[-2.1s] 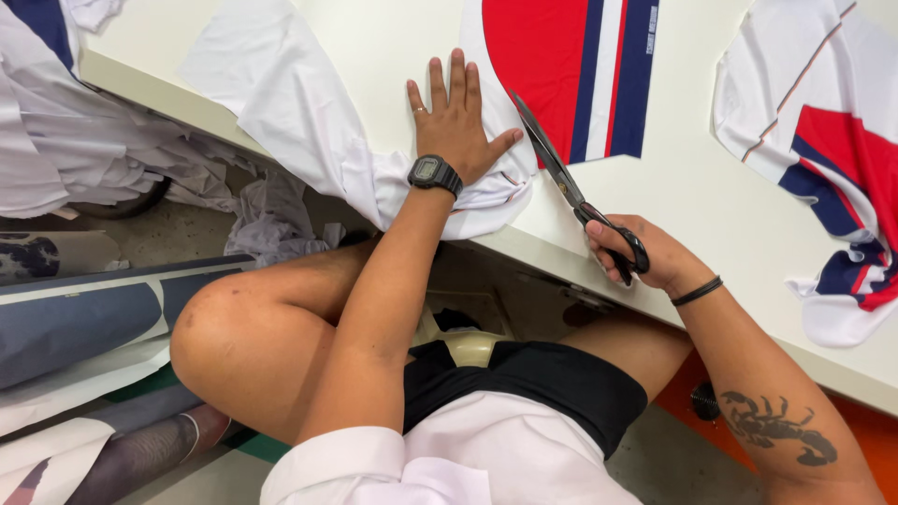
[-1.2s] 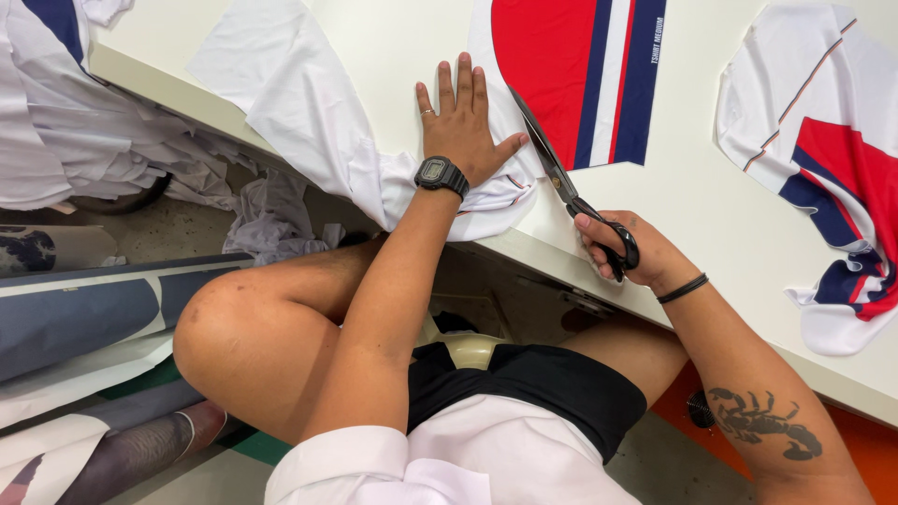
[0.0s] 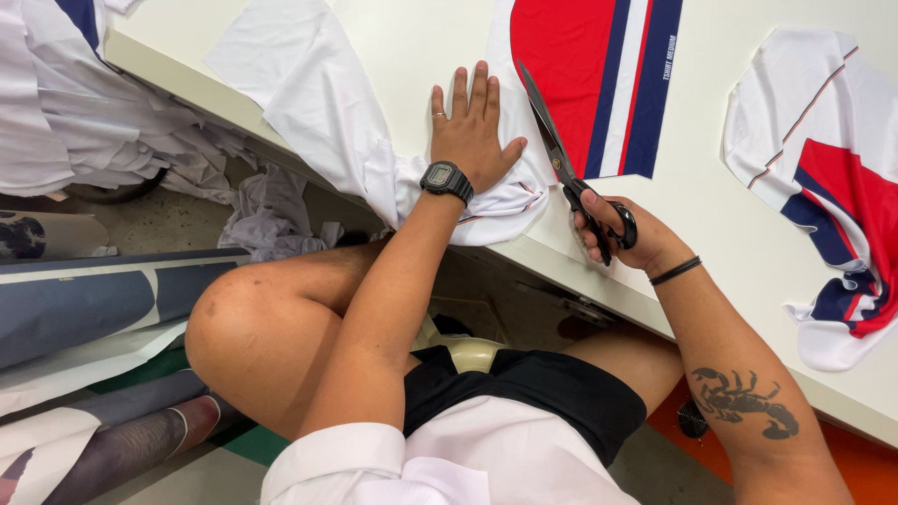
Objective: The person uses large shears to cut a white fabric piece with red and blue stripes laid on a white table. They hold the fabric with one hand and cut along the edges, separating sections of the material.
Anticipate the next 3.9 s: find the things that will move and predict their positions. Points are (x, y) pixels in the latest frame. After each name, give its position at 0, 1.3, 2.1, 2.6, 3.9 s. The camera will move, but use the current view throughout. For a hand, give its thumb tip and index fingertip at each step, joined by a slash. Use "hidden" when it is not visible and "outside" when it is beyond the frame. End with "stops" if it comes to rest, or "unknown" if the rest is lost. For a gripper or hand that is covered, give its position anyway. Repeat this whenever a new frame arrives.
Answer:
large black-handled shears: (572, 184) (556, 183) (542, 164) (529, 167) (517, 142)
left hand: (519, 141)/(490, 76) (519, 143)/(491, 77) (504, 128)/(492, 78) (501, 130)/(489, 81) (500, 119)/(493, 82)
right hand: (586, 190)/(581, 224) (556, 195)/(566, 227) (546, 166)/(546, 208) (525, 171)/(531, 210) (513, 136)/(515, 180)

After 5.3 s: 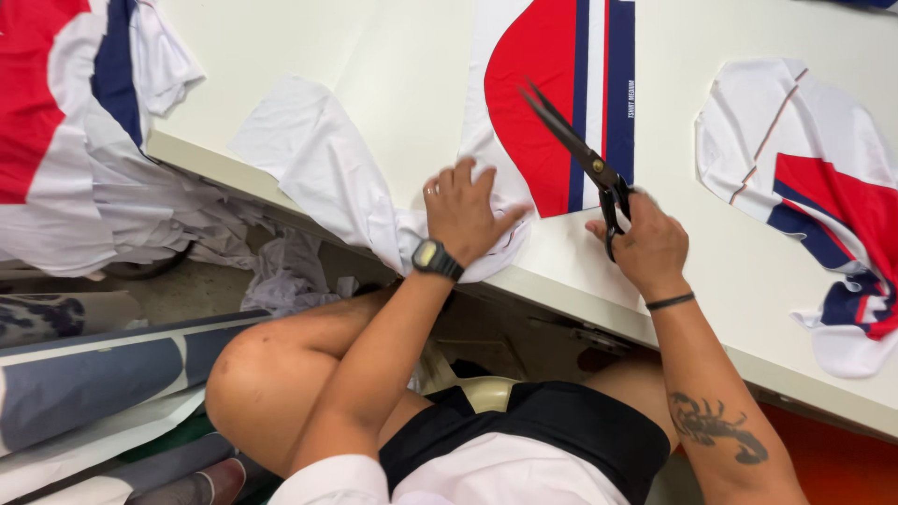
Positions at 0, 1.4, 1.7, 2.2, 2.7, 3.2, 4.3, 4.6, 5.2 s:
large black-handled shears: (598, 168) (620, 277) (604, 273) (598, 241) (597, 242) (591, 245) (570, 222) (566, 221) (562, 219)
white fabric with red panel and navy stripes: (519, 119) (586, 136) (582, 141) (582, 146) (583, 146) (583, 142) (582, 141) (583, 132) (586, 131)
left hand: (515, 209)/(486, 175) (533, 177)/(534, 154) (533, 177)/(530, 157) (534, 179)/(530, 161) (535, 179)/(530, 160) (536, 177)/(531, 160) (536, 176)/(532, 158) (537, 167)/(531, 158) (506, 146)/(496, 127)
right hand: (585, 227)/(620, 212) (628, 302)/(632, 326) (613, 291)/(616, 321) (606, 260)/(613, 286) (600, 262)/(612, 286) (593, 261)/(605, 289) (570, 238)/(580, 268) (562, 237)/(574, 268) (567, 232)/(565, 269)

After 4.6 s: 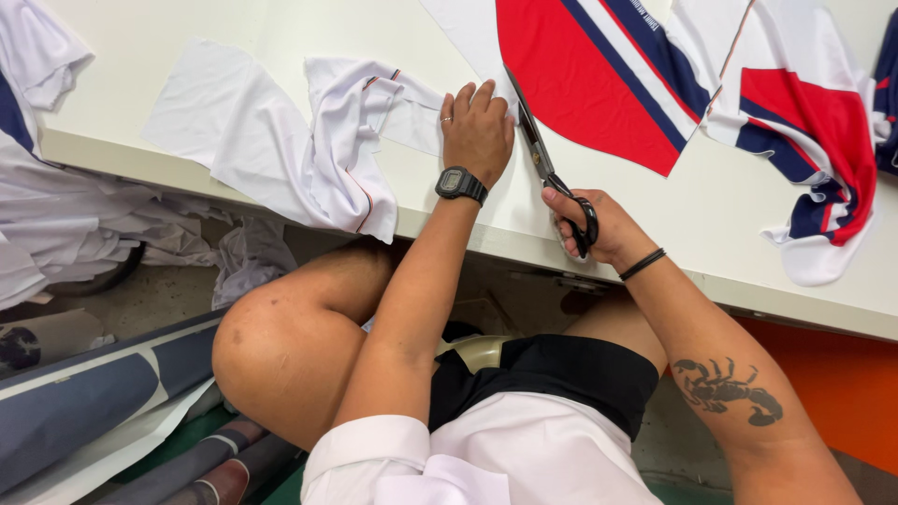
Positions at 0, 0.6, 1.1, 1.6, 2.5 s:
large black-handled shears: (547, 171) (543, 170) (540, 158) stops
left hand: (510, 120)/(503, 112) (474, 102)/(461, 83) (466, 98)/(460, 94) (465, 98)/(459, 93) (436, 70)/(429, 68)
right hand: (546, 187)/(562, 218) (550, 181)/(552, 220) (546, 171)/(546, 209) (536, 171)/(544, 207) (537, 168)/(537, 209)

